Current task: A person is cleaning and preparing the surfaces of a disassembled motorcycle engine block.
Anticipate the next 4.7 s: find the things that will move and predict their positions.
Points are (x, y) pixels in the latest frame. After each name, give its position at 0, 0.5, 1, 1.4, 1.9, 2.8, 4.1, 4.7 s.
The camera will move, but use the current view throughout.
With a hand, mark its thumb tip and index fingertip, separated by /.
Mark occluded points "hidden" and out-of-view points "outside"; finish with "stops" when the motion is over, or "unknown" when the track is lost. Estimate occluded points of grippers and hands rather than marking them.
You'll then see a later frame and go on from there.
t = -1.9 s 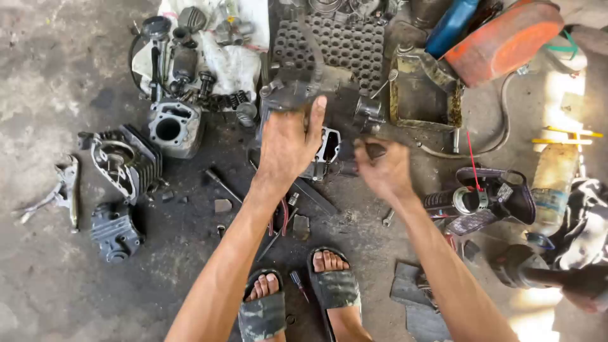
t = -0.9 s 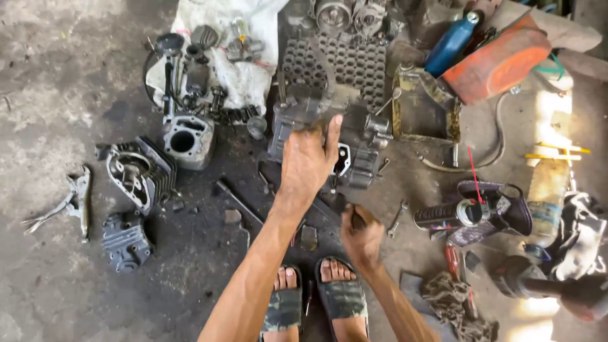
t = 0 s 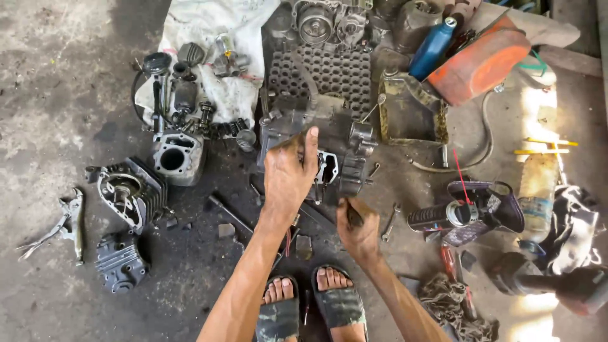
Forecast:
dark folded sandpaper piece: (353, 216) (347, 225) (325, 226) (309, 234) (307, 223) (358, 159) (352, 157) (378, 176)
right hand: (341, 200)/(337, 213) (332, 203)/(337, 215) (309, 210)/(319, 204) (300, 228)/(301, 233) (301, 212)/(298, 213) (341, 157)/(343, 161) (346, 176)/(346, 171) (362, 174)/(361, 169)

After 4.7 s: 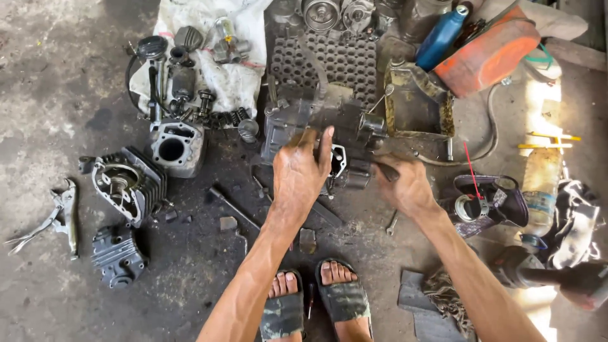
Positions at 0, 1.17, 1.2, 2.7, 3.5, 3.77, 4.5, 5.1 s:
dark folded sandpaper piece: (386, 171) (378, 170) (381, 166) (371, 153) (371, 209) (378, 204) (349, 216) (355, 215)
left hand: (329, 131)/(319, 147) (329, 133)/(320, 144) (330, 134)/(320, 144) (327, 134)/(319, 144) (310, 212)/(311, 211) (340, 186)/(326, 184) (326, 196)/(318, 189) (317, 201)/(309, 186)
right hand: (370, 169)/(369, 164) (341, 163)/(358, 170) (339, 161)/(354, 166) (359, 162)/(368, 171) (357, 193)/(353, 196) (368, 192)/(363, 196) (331, 197)/(327, 202) (334, 204)/(331, 210)

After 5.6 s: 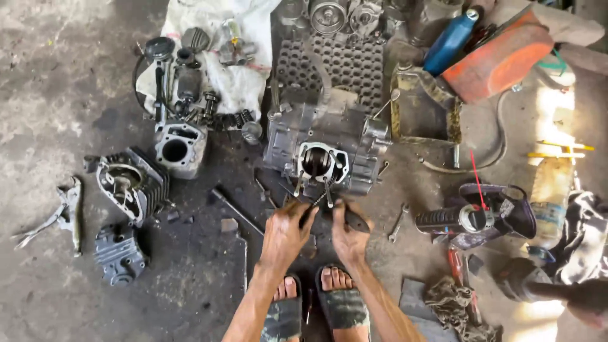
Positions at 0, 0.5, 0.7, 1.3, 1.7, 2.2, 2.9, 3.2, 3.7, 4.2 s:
dark folded sandpaper piece: (355, 220) (347, 228) (334, 228) (330, 220) (337, 221) (359, 218) (411, 200) (395, 205) (412, 182) (403, 174)
engine timing chain: (318, 200) (320, 203) (318, 202) (315, 200) (315, 203) (317, 198) (316, 202) (331, 182) stops
left hand: (318, 211)/(312, 211) (310, 222)/(300, 223) (300, 219)/(298, 215) (305, 226)/(299, 214) (294, 228)/(292, 219) (287, 228)/(282, 219) (294, 227)/(291, 223) (283, 195)/(261, 165) (357, 174)/(339, 160) (350, 176)/(341, 158)
right hand: (333, 203)/(329, 206) (337, 213)/(337, 206) (320, 218)/(317, 212) (321, 209)/(322, 207) (324, 211)/(322, 217) (348, 208)/(347, 210) (384, 190)/(389, 184) (385, 199)/(388, 196) (395, 169)/(396, 176) (394, 175)/(390, 166)

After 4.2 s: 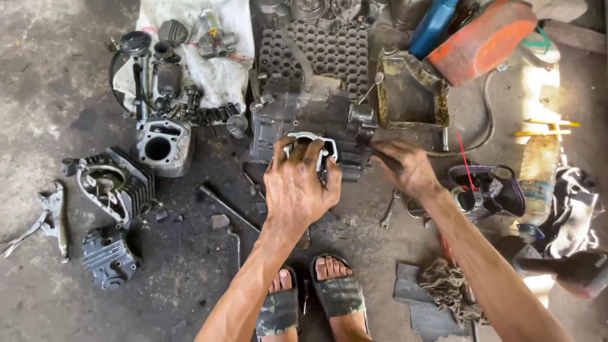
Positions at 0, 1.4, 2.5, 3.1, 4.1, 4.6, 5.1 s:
dark folded sandpaper piece: (387, 160) (344, 127) (369, 140) (360, 146) (379, 155) (363, 153) (392, 168)
left hand: (330, 165)/(321, 147) (325, 173)/(301, 138) (318, 176)/(291, 166) (316, 173)/(274, 155) (320, 174)/(291, 164) (316, 174)/(276, 151) (319, 177)/(291, 167)
right hand: (378, 161)/(374, 152) (332, 141)/(333, 138) (340, 139)/(339, 140) (329, 146)/(335, 141) (366, 165)/(371, 164) (351, 152)/(346, 150) (379, 165)/(376, 156)

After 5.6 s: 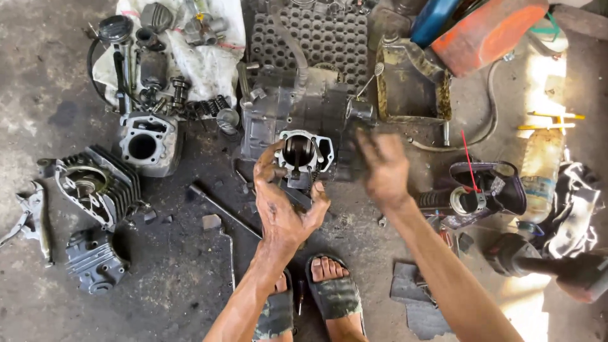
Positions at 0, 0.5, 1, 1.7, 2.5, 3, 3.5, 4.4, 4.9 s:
dark folded sandpaper piece: (361, 152) (351, 151) (353, 151) (349, 122) (333, 121) (338, 120) (342, 124) (349, 129) (350, 132)
left hand: (315, 181)/(283, 169) (310, 180)/(247, 168) (311, 183)/(261, 161) (317, 184)/(285, 178) (316, 184)/(281, 159) (317, 178)/(252, 164) (319, 185)/(286, 178) stops
right hand: (352, 158)/(352, 151) (345, 140)/(347, 141) (349, 138)/(354, 141) (335, 142)/(342, 137) (318, 140)/(324, 140) (325, 129)/(331, 134) (332, 132)/(333, 127) (335, 136)/(343, 134) (330, 131)/(340, 135)

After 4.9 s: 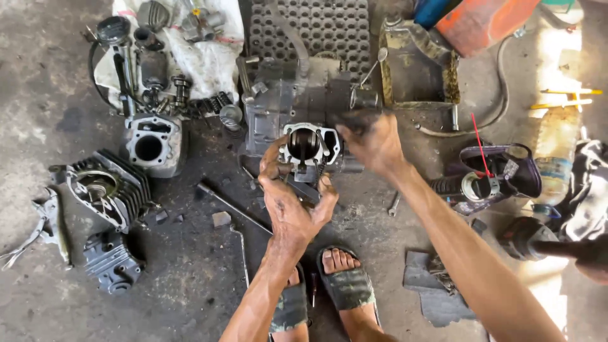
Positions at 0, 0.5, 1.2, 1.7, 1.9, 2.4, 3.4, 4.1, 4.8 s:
dark folded sandpaper piece: (355, 123) (361, 142) (350, 206) (353, 199) (359, 191) (358, 191) (362, 170) (341, 159) (345, 153)
right hand: (335, 122)/(346, 126) (345, 147)/(357, 162) (334, 196)/(334, 197) (344, 189)/(344, 189) (347, 180)/(349, 169) (343, 187)/(345, 187) (357, 168)/(367, 164) (348, 166)/(365, 156) (348, 166)/(365, 159)

